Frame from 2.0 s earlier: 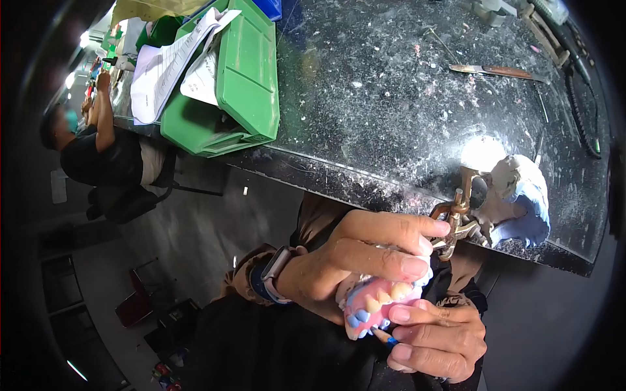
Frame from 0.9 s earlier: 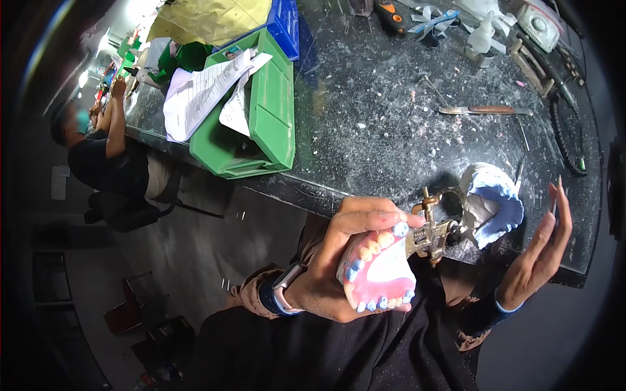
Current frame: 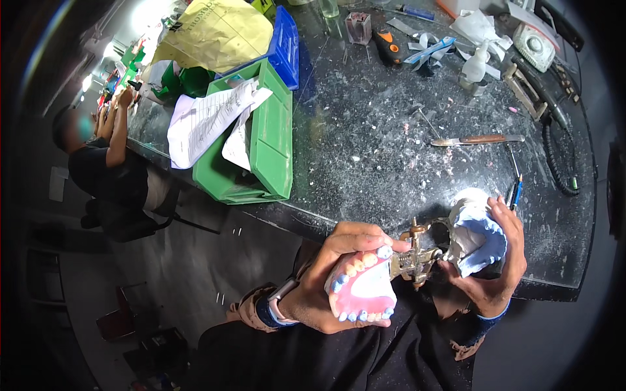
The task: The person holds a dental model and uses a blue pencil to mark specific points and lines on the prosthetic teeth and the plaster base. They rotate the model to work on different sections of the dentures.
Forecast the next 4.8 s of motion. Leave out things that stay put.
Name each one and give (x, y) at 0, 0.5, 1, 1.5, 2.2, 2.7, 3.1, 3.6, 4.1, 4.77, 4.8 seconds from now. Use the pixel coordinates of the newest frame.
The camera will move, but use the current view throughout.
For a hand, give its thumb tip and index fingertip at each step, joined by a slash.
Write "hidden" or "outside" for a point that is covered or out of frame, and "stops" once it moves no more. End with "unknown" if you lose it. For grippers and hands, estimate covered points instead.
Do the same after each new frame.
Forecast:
dental model on hinged metal articulator: (406, 268) (407, 263) (408, 270) (420, 295) (419, 282) (418, 271) (416, 266) stops
blue pencil: (516, 193) (516, 193) (516, 193) (516, 193) (516, 193) (543, 200) (501, 249) (488, 246) stops
left hand: (386, 326)/(382, 241) (380, 343)/(376, 178) (319, 292)/(402, 174) (360, 312)/(423, 223) (377, 281)/(418, 216) (379, 264)/(419, 223) (386, 262)/(416, 225) (383, 266)/(414, 226) (375, 261)/(409, 226) (383, 264)/(407, 230) (382, 265)/(406, 230)
right hand: (442, 265)/(496, 206) (435, 287)/(505, 250) (471, 347)/(483, 304) (466, 277)/(436, 225) (533, 214)/(522, 183) (543, 201)/(542, 190) (466, 270)/(490, 250) (452, 269)/(471, 244) (452, 271)/(466, 250) (452, 274)/(467, 241) (452, 274)/(467, 240)

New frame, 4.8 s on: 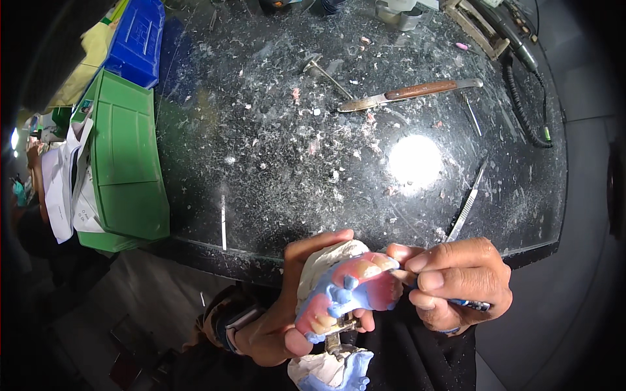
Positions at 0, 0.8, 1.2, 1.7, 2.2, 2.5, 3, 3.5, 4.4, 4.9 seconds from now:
dental model on hinged metal articulator: (339, 305) (340, 306) (338, 306) (337, 314) (333, 327) (332, 337) (338, 352) (326, 347) (354, 330) (349, 322)
blue pencil: (448, 296) (451, 298) (450, 300) (449, 307) (459, 323) (464, 326) (456, 334) (500, 317) (438, 390) (393, 360)
left hand: (280, 343)/(331, 235) (295, 346)/(334, 240) (289, 341)/(334, 235) (275, 334)/(334, 234) (266, 348)/(341, 233) (253, 351)/(337, 236) (263, 375)/(355, 260) (234, 332)/(372, 297) (295, 311)/(373, 255) (299, 325)/(353, 245)
right hand: (399, 310)/(415, 277) (402, 308)/(421, 281) (405, 309)/(418, 284) (401, 313)/(417, 293) (406, 327)/(433, 312) (420, 325)/(448, 308) (439, 379)/(432, 297) (495, 326)/(501, 251) (412, 388)/(443, 376) (355, 359)/(373, 346)

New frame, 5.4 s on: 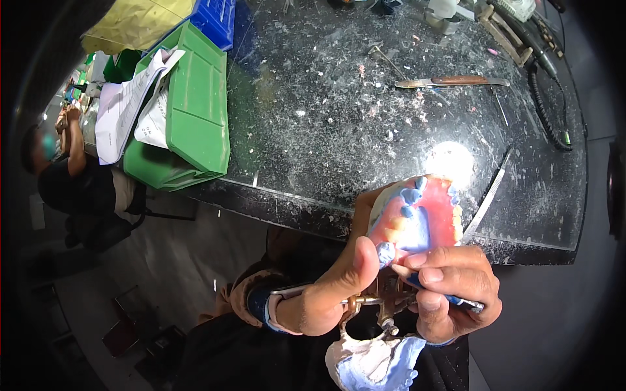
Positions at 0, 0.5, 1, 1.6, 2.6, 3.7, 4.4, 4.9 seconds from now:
dental model on hinged metal articulator: (399, 252) (402, 253) (400, 252) (412, 266) (412, 267) (413, 260) (396, 253) (374, 264)
blue pencil: (438, 291) (444, 289) (434, 291) (495, 283) (487, 284) (487, 275) (499, 246) (522, 210)
left hand: (361, 239)/(410, 184) (362, 240)/(411, 185) (355, 235)/(405, 201) (391, 305)/(382, 186) (395, 315)/(377, 194) (380, 293)/(389, 191) (337, 207)/(410, 191) (336, 179)/(441, 219)
right hand: (401, 296)/(423, 269) (404, 295)/(427, 269) (400, 292)/(421, 270) (489, 288)/(491, 278) (454, 286)/(474, 273) (460, 281)/(477, 266) (477, 246)/(486, 230) (509, 211)/(516, 190)

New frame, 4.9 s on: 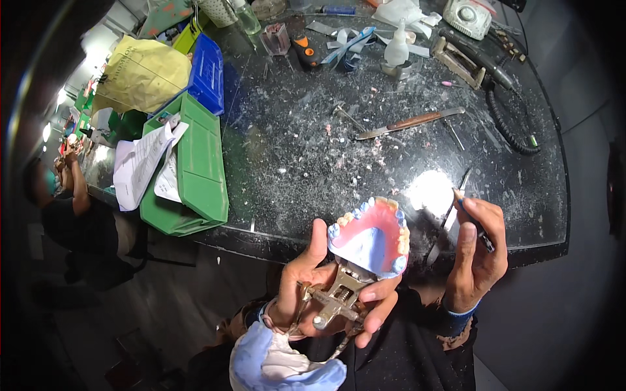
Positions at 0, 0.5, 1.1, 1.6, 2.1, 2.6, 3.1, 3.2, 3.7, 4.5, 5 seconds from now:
dental model on hinged metal articulator: (346, 283) (337, 297) (331, 309) (340, 283) (335, 283) (334, 285) (324, 295) (320, 298) (313, 318) (310, 319) (325, 335)
blue pencil: (475, 222) (467, 210) (484, 243) (418, 249) (427, 251) (429, 257) (444, 296) (432, 297) (433, 303) (461, 300) (456, 325)
left hand: (311, 220)/(399, 242) (301, 231)/(401, 256) (292, 241)/(409, 258) (279, 233)/(387, 246) (317, 229)/(405, 243) (308, 232)/(392, 243) (248, 248)/(361, 218) (247, 252)/(358, 224) (262, 268)/(360, 251) (219, 307)/(318, 232) (251, 350)/(275, 281)
right hand: (463, 226)/(467, 206) (456, 206)/(463, 181) (462, 255)/(467, 242) (391, 273)/(399, 230) (396, 263)/(405, 238) (395, 279)/(401, 255) (455, 313)/(438, 280) (429, 311)/(423, 285) (418, 316)/(426, 295) (458, 310)/(454, 291) (455, 336)/(455, 311)

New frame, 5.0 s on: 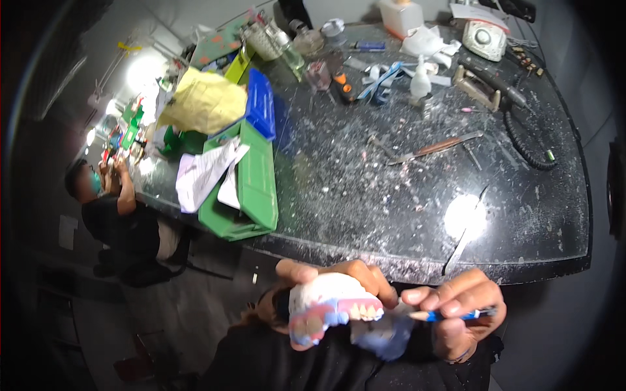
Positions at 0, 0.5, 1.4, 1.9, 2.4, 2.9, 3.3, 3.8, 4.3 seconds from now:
dental model on hinged metal articulator: (342, 313) (349, 356) (344, 359) (343, 359) (347, 357) (359, 357) (361, 361) stops
blue pencil: (453, 315) outside outside outside outside outside outside outside outside
left hand: (281, 323)/(308, 265) (361, 342)/(355, 328) (335, 349)/(361, 331) (337, 351)/(359, 332) (329, 350)/(359, 325) (347, 353)/(361, 337) (358, 353)/(356, 347) (373, 357)/(352, 367) (380, 352)/(337, 380)
right hand: (450, 323)/(453, 303) outside outside outside outside outside outside outside outside

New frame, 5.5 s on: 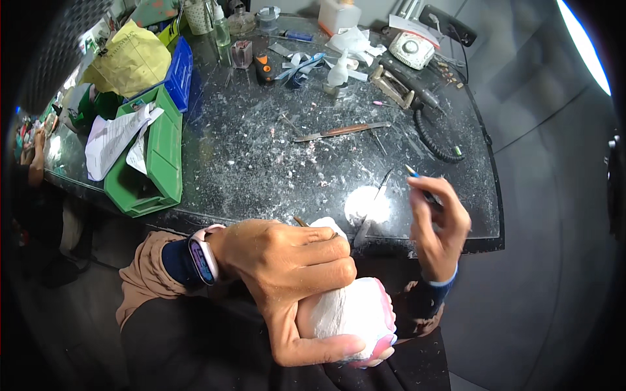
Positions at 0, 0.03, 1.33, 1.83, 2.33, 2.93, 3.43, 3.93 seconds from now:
dental model on hinged metal articulator: (350, 311) (351, 311) (346, 287) (319, 273) (284, 224) (325, 243) (299, 253) (279, 294)
blue pencil: (424, 187) (419, 184) (393, 166) (389, 162) stops
left hand: (340, 329)/(349, 352) (334, 329)/(345, 352) (336, 300)/(355, 299) (298, 291)/(317, 249) (203, 246)/(287, 184) (271, 236)/(291, 188) (220, 234)/(261, 183) (286, 303)/(271, 262)
right hand: (420, 202)/(420, 189) (408, 189)/(408, 177) (401, 188)/(396, 166) (381, 235)/(394, 202) (300, 314)/(407, 239) (310, 318)/(382, 209) (290, 324)/(380, 252) (293, 322)/(320, 279)

